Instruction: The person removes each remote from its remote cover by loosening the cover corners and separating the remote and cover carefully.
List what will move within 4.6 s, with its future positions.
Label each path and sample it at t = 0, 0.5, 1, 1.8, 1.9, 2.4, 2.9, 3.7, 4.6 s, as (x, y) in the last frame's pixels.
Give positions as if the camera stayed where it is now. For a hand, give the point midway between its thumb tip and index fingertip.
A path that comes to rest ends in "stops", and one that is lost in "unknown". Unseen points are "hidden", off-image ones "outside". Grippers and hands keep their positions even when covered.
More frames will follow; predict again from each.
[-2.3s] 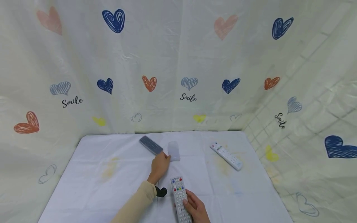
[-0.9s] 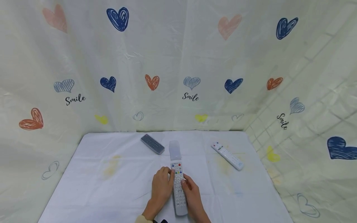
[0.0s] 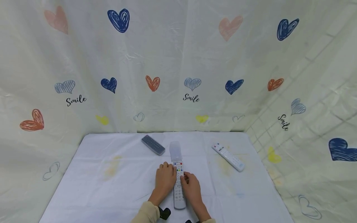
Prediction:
black remote: (153, 145) (153, 145) (153, 145) (154, 145) (154, 145) (154, 145) (155, 145) (154, 153) (154, 156)
translucent silicone remote cover: (153, 145) (153, 145) (153, 145) (154, 145) (154, 145) (154, 145) (155, 145) (153, 152) (153, 155)
left hand: (178, 169) (176, 170) (166, 160) (154, 147) (154, 147) (155, 148) (155, 148) (154, 152) (156, 154)
right hand: (187, 175) (186, 175) (181, 163) (169, 148) (168, 147) (165, 149) (164, 148) (162, 165) (171, 164)

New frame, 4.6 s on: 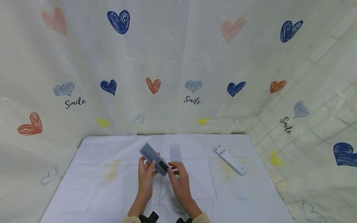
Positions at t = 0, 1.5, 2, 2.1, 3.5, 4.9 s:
black remote: (155, 159) (152, 164) (150, 162) (151, 162) (164, 170) (167, 181)
translucent silicone remote cover: (154, 159) (151, 163) (149, 161) (149, 160) (162, 168) (166, 180)
left hand: (156, 157) (155, 162) (151, 160) (151, 159) (167, 175) (174, 176)
right hand: (172, 168) (172, 170) (172, 173) (172, 173) (181, 170) (179, 169)

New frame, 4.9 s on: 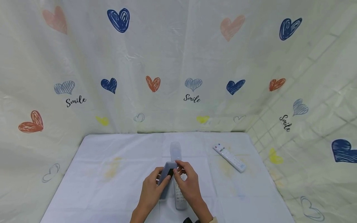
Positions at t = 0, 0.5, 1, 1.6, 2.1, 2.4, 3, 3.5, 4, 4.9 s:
black remote: (167, 178) (166, 178) (166, 182) (165, 185) (166, 188) (166, 187) (165, 184) (163, 184) (160, 183) (162, 186)
translucent silicone remote cover: (166, 177) (165, 178) (165, 183) (164, 187) (165, 190) (165, 189) (164, 186) (162, 183) (160, 183) (161, 187)
right hand: (179, 166) (181, 167) (181, 168) (180, 172) (180, 175) (181, 173) (179, 172) (175, 176) (176, 176) (179, 175)

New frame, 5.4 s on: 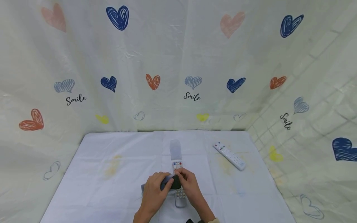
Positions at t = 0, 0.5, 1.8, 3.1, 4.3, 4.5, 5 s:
black remote: (163, 184) (162, 180) (164, 178) (163, 183) (162, 192) (162, 192) (162, 187)
translucent silicone remote cover: (162, 185) (161, 181) (164, 182) (163, 188) (162, 189) (162, 189) (162, 193)
left hand: (177, 178) (174, 173) (161, 169) (161, 179) (159, 186) stops
right hand: (179, 173) (181, 172) (176, 172) (173, 180) (173, 190) stops

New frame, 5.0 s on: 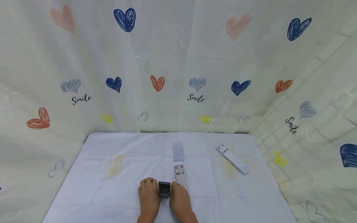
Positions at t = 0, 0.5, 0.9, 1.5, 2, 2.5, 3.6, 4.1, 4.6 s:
black remote: (164, 189) (165, 182) (171, 178) (183, 169) (184, 168) (187, 167) (191, 166) stops
translucent silicone remote cover: (164, 195) (164, 191) (166, 189) (174, 180) (178, 180) (181, 180) (181, 184) (181, 184) (179, 186)
left hand: (161, 187) (162, 186) (165, 182) (174, 185) (178, 188) (181, 189) (182, 191) (181, 193) (180, 194)
right hand: (175, 191) (173, 185) (175, 176) (190, 163) (191, 161) (194, 160) (197, 158) stops

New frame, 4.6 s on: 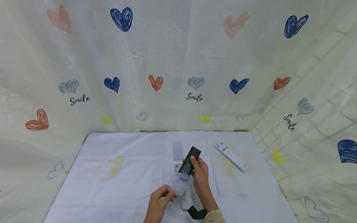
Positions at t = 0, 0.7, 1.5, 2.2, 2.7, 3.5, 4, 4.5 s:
black remote: (189, 163) (189, 163) (200, 163) (196, 171) (193, 173) (192, 172) (189, 169) (183, 170)
translucent silicone remote cover: (179, 185) (179, 185) (169, 181) (164, 155) (161, 151) (158, 151) stops
left hand: (179, 193) (179, 194) (171, 186) (167, 159) (164, 154) (159, 158) (166, 166) (179, 177)
right hand: (196, 156) (196, 155) (207, 155) (204, 163) (201, 164) (198, 164) (194, 163) (187, 166)

